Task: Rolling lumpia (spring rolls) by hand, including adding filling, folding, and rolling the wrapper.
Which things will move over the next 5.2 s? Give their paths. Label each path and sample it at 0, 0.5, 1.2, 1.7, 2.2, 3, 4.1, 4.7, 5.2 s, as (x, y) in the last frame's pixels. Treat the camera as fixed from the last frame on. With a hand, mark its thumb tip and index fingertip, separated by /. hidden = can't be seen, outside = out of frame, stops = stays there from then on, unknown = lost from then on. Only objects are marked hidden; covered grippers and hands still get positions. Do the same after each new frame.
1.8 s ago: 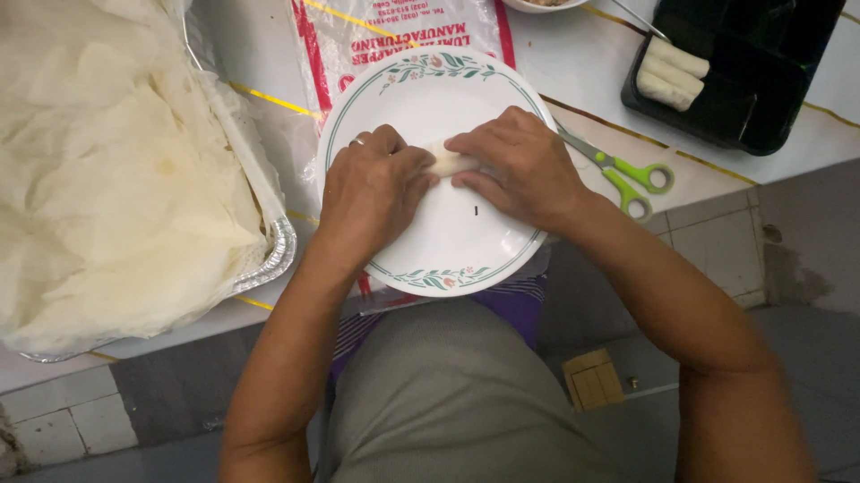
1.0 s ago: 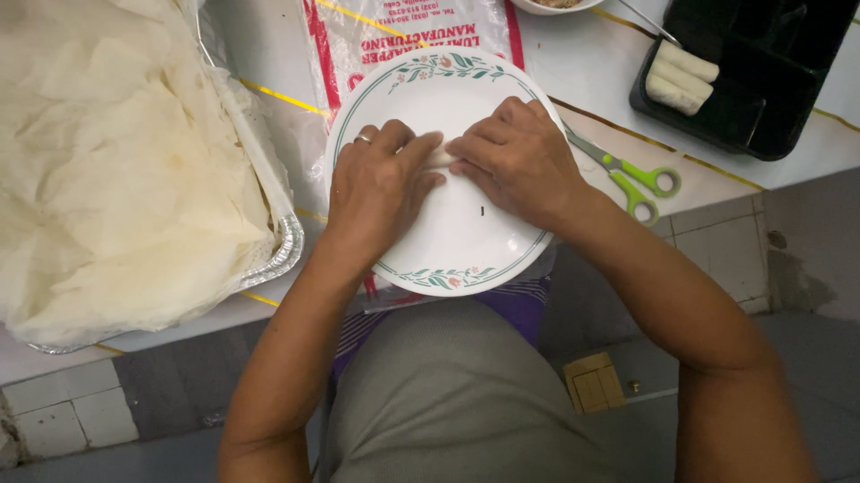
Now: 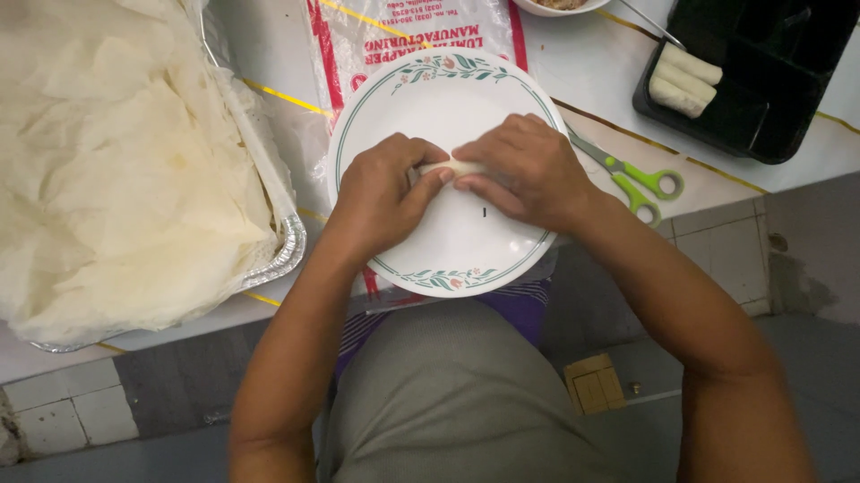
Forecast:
pale rolled lumpia: (454, 169) (459, 209) (438, 212) (429, 204) (425, 204) (415, 219) (421, 216) (419, 216) (399, 195)
left hand: (440, 169)/(443, 157) (464, 213)/(470, 189) (441, 218)/(440, 189) (437, 215)/(412, 182) (446, 214)/(426, 193) (433, 212)/(416, 202) (434, 214)/(422, 209) (431, 212)/(420, 208) (394, 188)/(383, 180)
right hand: (458, 176)/(455, 155) (467, 205)/(459, 199) (458, 219)/(448, 178) (448, 219)/(452, 181) (439, 224)/(443, 199) (438, 235)/(437, 225) (433, 221)/(431, 215) (428, 216)/(422, 213) (453, 256)/(488, 206)

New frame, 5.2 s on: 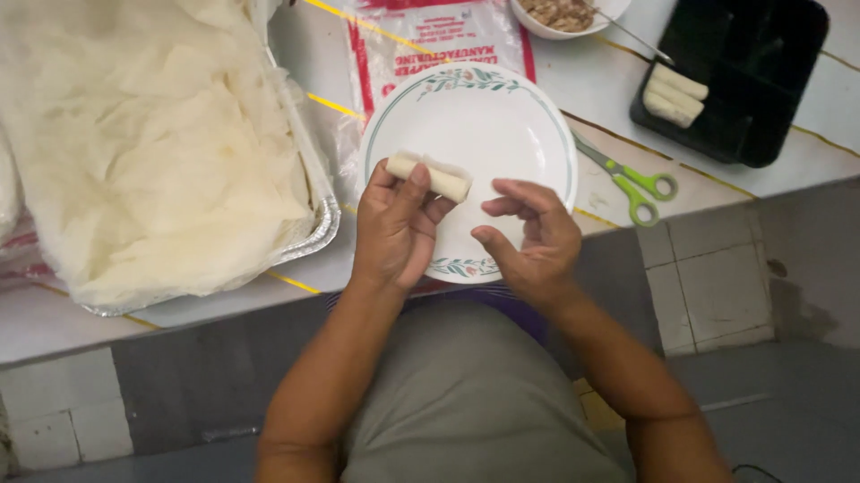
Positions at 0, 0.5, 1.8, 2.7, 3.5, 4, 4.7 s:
pale rolled lumpia: (427, 177) (455, 192) (443, 204) (432, 187) (427, 173) (421, 171) (432, 193)
left hand: (424, 170)/(414, 165) (453, 185)/(442, 180) (451, 203)/(443, 160) (440, 182)/(427, 141) (430, 167)/(426, 136) (422, 160)/(418, 132) (440, 191)/(436, 143)
right hand: (475, 230)/(507, 184) (484, 213)/(503, 199) (451, 189)/(449, 172) (439, 155)/(433, 138) (388, 1)/outside (456, 77)/(449, 12) (451, 255)/(435, 145)

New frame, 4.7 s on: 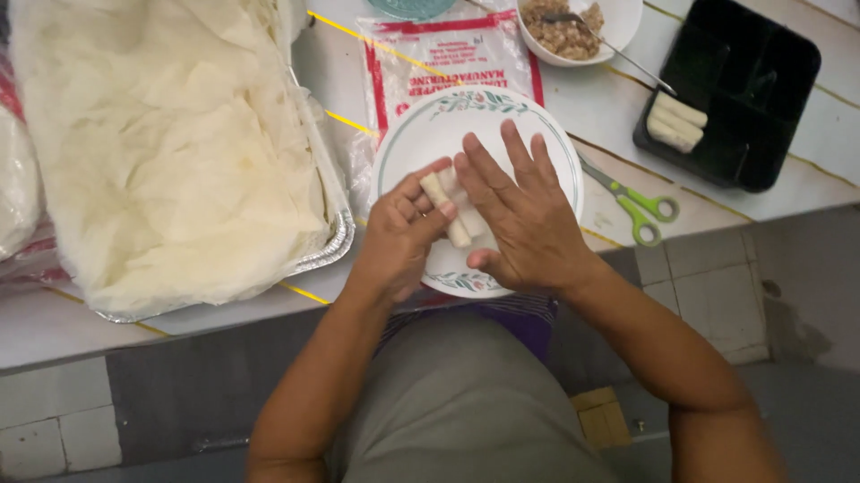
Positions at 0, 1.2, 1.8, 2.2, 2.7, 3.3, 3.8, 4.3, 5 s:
pale rolled lumpia: (447, 209) (439, 201) (452, 214) (463, 224) (484, 259) (489, 264) (481, 259) (476, 266) (469, 264)
left hand: (456, 207)/(451, 161) (448, 200)/(429, 145) (461, 219)/(439, 160) (459, 236)/(440, 176) (483, 277)/(486, 244) (480, 274)/(490, 259) (471, 268)/(478, 250) (472, 278)/(480, 253) (467, 270)/(470, 254)
right hand: (466, 270)/(453, 163) (479, 252)/(498, 188) (451, 236)/(470, 206) (471, 249)/(492, 220) (491, 274)/(495, 239) (494, 280)/(497, 238) (491, 277)/(497, 248) (492, 276)/(495, 258) (490, 280)/(493, 244)

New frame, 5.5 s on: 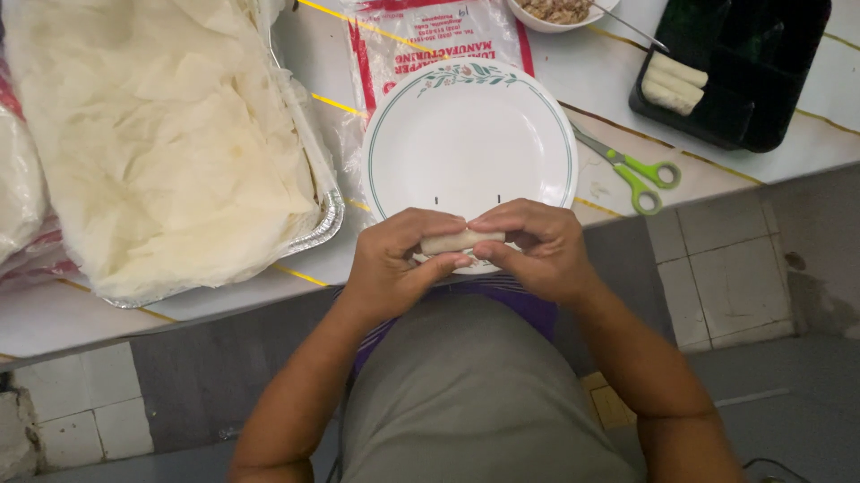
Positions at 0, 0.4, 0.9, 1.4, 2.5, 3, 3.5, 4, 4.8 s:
pale rolled lumpia: (462, 241) (455, 242) (450, 241) (444, 242) (443, 244) (439, 244) (432, 237) stops
left hand: (464, 254)/(461, 224) (458, 252)/(455, 230) (448, 255)/(444, 225) (441, 261)/(431, 219) (443, 256)/(439, 227) (441, 254)/(443, 228) (431, 244)/(434, 223) (429, 243)/(433, 222) (433, 249)/(423, 222)
right hand: (481, 248)/(477, 224) (468, 249)/(461, 225) (463, 252)/(456, 227) (457, 250)/(449, 231) (455, 250)/(452, 226) (451, 251)/(450, 221) (449, 258)/(456, 196) (452, 253)/(461, 194) (444, 248)/(445, 224)

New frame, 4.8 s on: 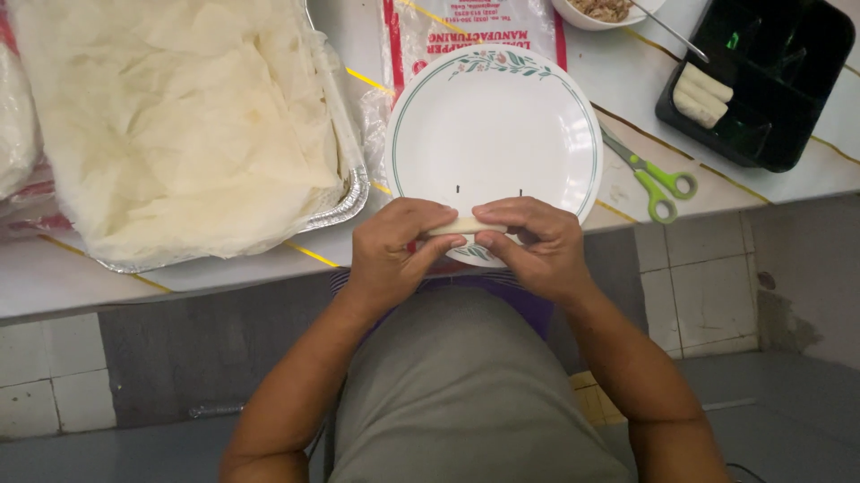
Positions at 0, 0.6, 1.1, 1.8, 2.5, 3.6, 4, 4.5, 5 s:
left hand: (461, 238)/(456, 210) (459, 246)/(445, 194) (465, 241)/(456, 191) (450, 224)/(444, 202) (476, 238)/(474, 212) (470, 231)/(472, 207) (472, 235)/(475, 213) (487, 256)/(473, 203) (488, 261)/(491, 213)
right hand: (475, 238)/(478, 213) (478, 231)/(475, 214) (485, 220)/(480, 205) (475, 237)/(485, 187) (487, 227)/(502, 202) (481, 232)/(507, 191) (479, 242)/(471, 212) (502, 215)/(493, 200) (488, 214)/(472, 214)

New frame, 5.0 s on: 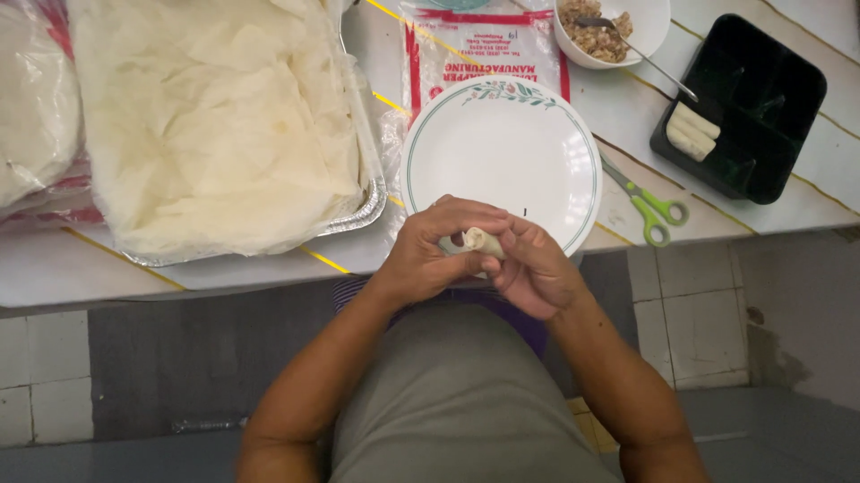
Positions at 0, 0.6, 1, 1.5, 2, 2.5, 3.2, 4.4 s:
pale rolled lumpia: (486, 244) (483, 228) (487, 230) (576, 216) (728, 168) (722, 143) (706, 135) (696, 148)
left hand: (500, 267)/(504, 224) (503, 246)/(491, 222) (494, 246)/(486, 227) (562, 227)/(566, 211) (706, 172)/(713, 161) (696, 132)/(722, 85) (669, 136)/(687, 93) (619, 140)/(631, 94)
right hand: (499, 227)/(484, 227) (501, 244)/(517, 213) (493, 235)/(503, 223) (590, 224)/(593, 189) (726, 182)/(739, 153) (738, 152)/(739, 140) (703, 161)/(728, 117) (703, 163)/(708, 144)

